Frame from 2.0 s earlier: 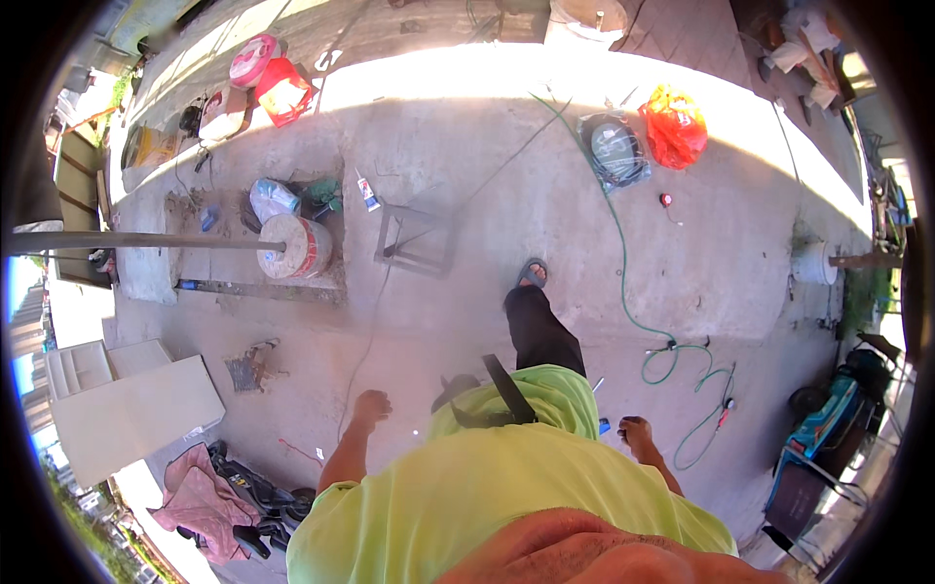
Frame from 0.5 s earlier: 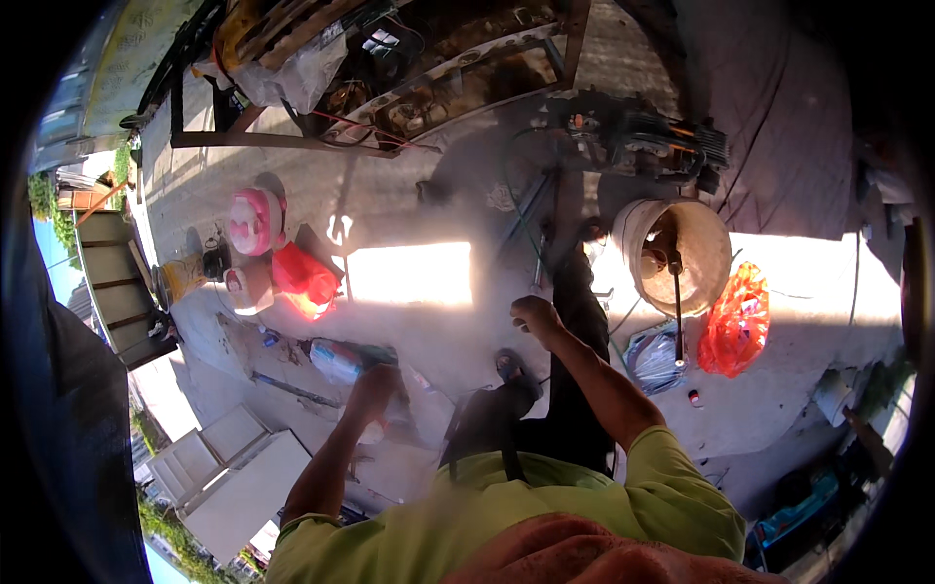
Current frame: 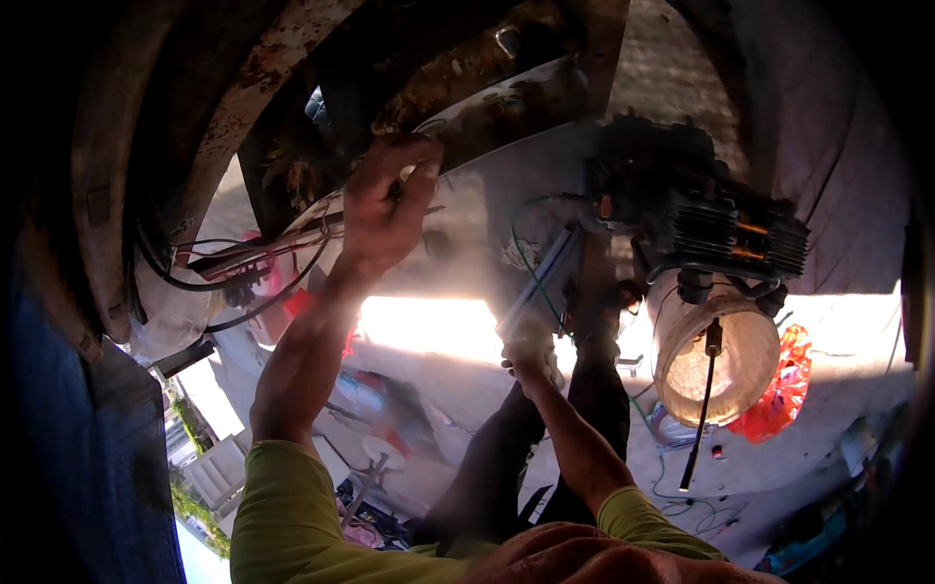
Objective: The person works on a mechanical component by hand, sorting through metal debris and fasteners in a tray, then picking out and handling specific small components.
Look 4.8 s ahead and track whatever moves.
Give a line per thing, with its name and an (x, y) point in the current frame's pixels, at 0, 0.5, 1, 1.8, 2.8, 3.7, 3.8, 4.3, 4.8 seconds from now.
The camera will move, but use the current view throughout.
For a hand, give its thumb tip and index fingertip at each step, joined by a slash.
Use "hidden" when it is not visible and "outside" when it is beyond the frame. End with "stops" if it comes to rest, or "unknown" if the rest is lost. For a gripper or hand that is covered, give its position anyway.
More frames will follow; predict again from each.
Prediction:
left hand: (431, 163)/(434, 150) outside outside outside (525, 316)/(525, 312) (483, 26)/(446, 8) (528, 30)/(508, 1) (467, 3)/outside outside
right hand: (507, 348)/(505, 346) (502, 330)/(498, 327) (515, 313)/(510, 316) (519, 313)/(512, 318) (535, 300)/(523, 302) (526, 302)/(520, 308) stops

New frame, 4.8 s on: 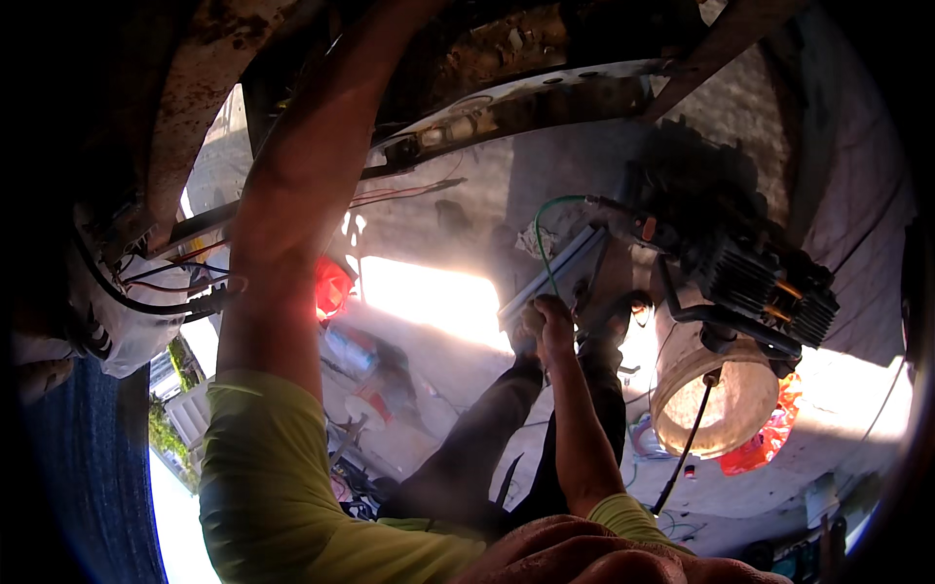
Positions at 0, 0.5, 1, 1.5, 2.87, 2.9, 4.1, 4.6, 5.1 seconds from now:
left hand: outside (685, 35)/(685, 25) (499, 53)/(482, 47) (500, 55)/(487, 50) (495, 46)/(491, 34) (497, 40)/(492, 29) (476, 6)/outside outside (535, 26)/(534, 15)
right hand: (537, 301)/(532, 301) (530, 303)/(525, 303) (523, 274)/(519, 279) (608, 141)/(601, 143) (601, 77)/(586, 66) (600, 76)/(584, 65) (607, 88)/(596, 78) (598, 90)/(588, 81) (613, 92)/(593, 75)

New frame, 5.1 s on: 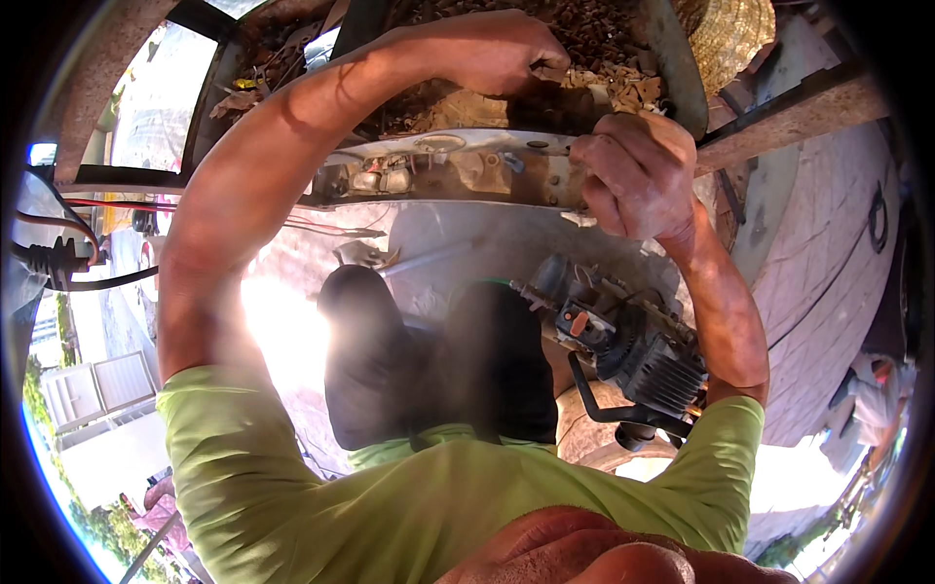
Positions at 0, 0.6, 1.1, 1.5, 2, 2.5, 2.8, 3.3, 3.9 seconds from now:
left hand: (532, 89)/(533, 79) (442, 47)/(446, 39) (540, 78)/(534, 66) (466, 19)/(468, 16) (520, 80)/(520, 59) outside outside outside/(561, 17) outside

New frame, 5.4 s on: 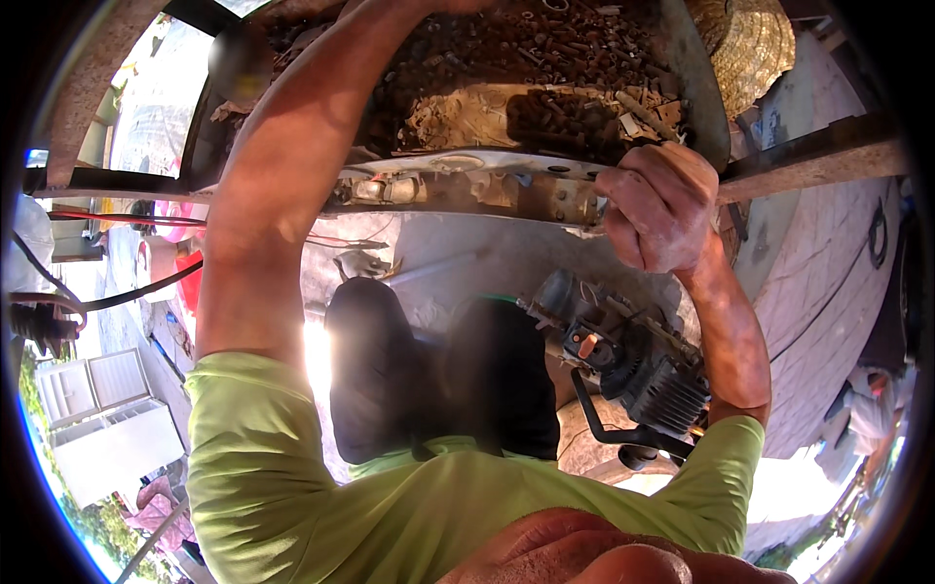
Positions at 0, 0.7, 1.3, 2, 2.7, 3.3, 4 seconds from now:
left hand: (485, 3)/outside (545, 5)/(549, 0) outside outside outside outside outside

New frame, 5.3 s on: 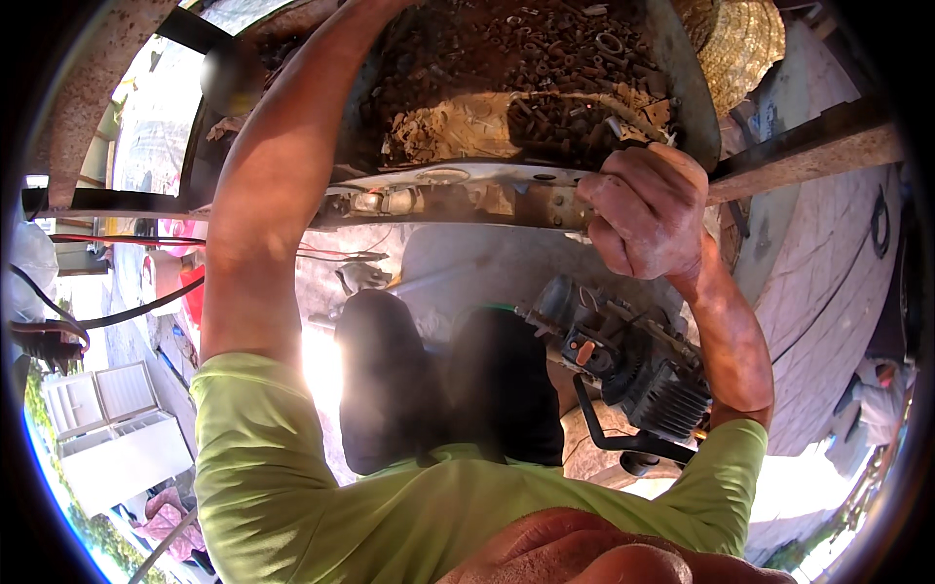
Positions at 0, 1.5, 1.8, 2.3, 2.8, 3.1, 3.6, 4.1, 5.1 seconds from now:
left hand: outside (446, 3)/(440, 5) (501, 27)/(490, 24) outside/(485, 0) (436, 78)/(445, 50) (452, 38)/(471, 28) outside (457, 20)/(485, 9) (573, 58)/(570, 58)
right hand: (602, 213)/(597, 189) (602, 214)/(595, 186) (603, 214)/(595, 186) (600, 209)/(589, 183) (601, 207)/(591, 185) (596, 209)/(594, 190) (588, 194)/(605, 198) (591, 196)/(597, 191) (603, 203)/(592, 181)

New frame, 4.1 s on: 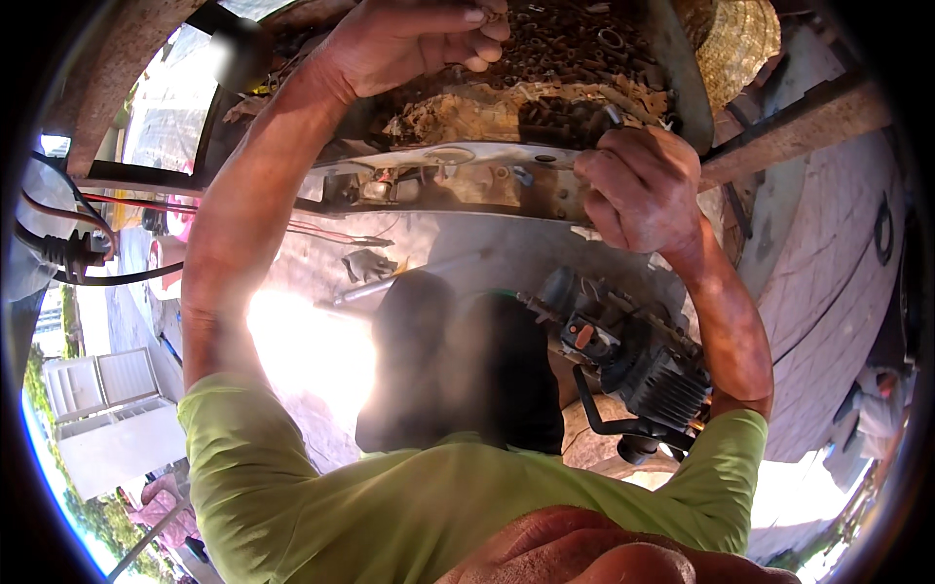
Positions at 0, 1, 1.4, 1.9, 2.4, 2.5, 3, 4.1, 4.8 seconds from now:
left hand: (471, 12)/(498, 3) (579, 52)/(578, 52) (514, 30)/(522, 20) (447, 75)/(465, 54) (456, 70)/(464, 51) (459, 70)/(466, 56) (583, 34)/(579, 38) (455, 118)/(472, 97) (476, 32)/(489, 20)
right hand: (593, 178)/(598, 172) (604, 185)/(593, 162) stops

